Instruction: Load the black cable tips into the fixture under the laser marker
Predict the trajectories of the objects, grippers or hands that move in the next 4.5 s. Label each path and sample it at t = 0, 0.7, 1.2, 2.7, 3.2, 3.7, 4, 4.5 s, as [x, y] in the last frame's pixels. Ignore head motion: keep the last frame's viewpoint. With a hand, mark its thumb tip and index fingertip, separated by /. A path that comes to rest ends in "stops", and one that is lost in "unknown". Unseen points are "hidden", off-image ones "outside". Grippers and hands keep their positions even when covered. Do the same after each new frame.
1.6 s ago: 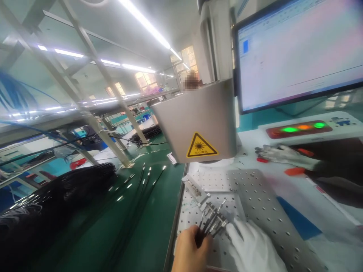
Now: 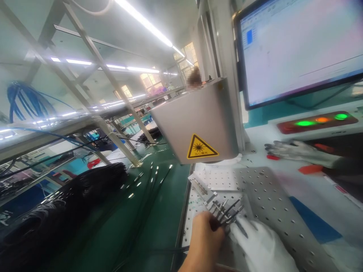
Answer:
bunch of black cables with metal tips: [222, 216] [221, 217] [222, 215] [209, 207] [205, 220] [209, 223] [211, 221] [214, 218]
left hand: [218, 230]/[218, 231] [220, 229]/[215, 234] [220, 228]/[216, 234] [211, 211]/[209, 217] [213, 232]/[212, 244] [216, 231]/[209, 247] [216, 229]/[206, 244] [216, 226]/[212, 232]
right hand: [250, 230]/[235, 225] [244, 227]/[234, 225] [240, 225]/[233, 224] [240, 221]/[236, 219] unknown

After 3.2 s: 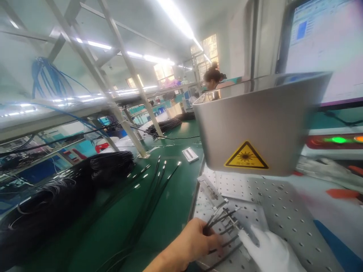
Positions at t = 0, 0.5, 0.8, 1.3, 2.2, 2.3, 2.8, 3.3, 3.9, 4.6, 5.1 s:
bunch of black cables with metal tips: [216, 225] [220, 230] [222, 228] [225, 225] [224, 224] [222, 223] [217, 231] [218, 233] [219, 235] [226, 236] [212, 239]
left hand: [224, 240]/[222, 253] [229, 240]/[219, 255] [228, 238]/[216, 252] [226, 233]/[222, 239] [224, 230]/[220, 236] [220, 223]/[215, 229] [211, 228]/[200, 234] [208, 232]/[201, 236] [220, 229]/[213, 229] [221, 225]/[216, 231] [218, 234]/[210, 235]

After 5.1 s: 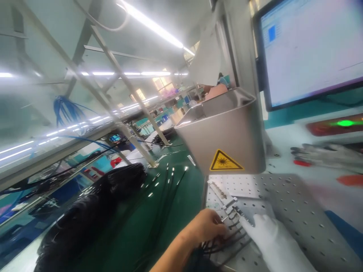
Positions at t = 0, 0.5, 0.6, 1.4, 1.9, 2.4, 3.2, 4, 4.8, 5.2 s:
bunch of black cables with metal tips: [223, 239] [212, 242] [219, 237] [227, 234] [224, 234] [224, 237] [228, 233] [233, 232] stops
left hand: [228, 233]/[221, 235] [203, 212]/[206, 208] [212, 211]/[213, 210] [231, 220]/[228, 214] [232, 222]/[229, 217] [232, 225]/[225, 220] [229, 222]/[225, 224] [227, 221]/[223, 225] [228, 219]/[221, 229] [222, 215]/[218, 220]
right hand: [248, 213]/[253, 225] [260, 230]/[244, 223] [252, 223]/[253, 229] [248, 218]/[252, 228] [253, 227]/[240, 217] [253, 224]/[238, 218] [247, 214]/[245, 212] [250, 223]/[240, 221] [242, 222]/[235, 216] [247, 210]/[244, 209]

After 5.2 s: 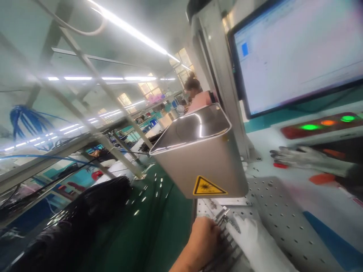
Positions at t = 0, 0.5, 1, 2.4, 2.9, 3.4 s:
bunch of black cables with metal tips: [225, 246] [224, 242] [227, 243] [218, 245] [217, 248] [216, 242]
left hand: [214, 229]/[210, 237] [212, 228]/[216, 236] [216, 243]/[216, 240] [237, 246]/[236, 233] [249, 256]/[251, 249] [226, 256]/[232, 254]
right hand: [238, 220]/[235, 218] [239, 220]/[236, 219] [246, 227]/[228, 223] [241, 220]/[223, 209] [243, 213]/[227, 206] [231, 214]/[235, 218]

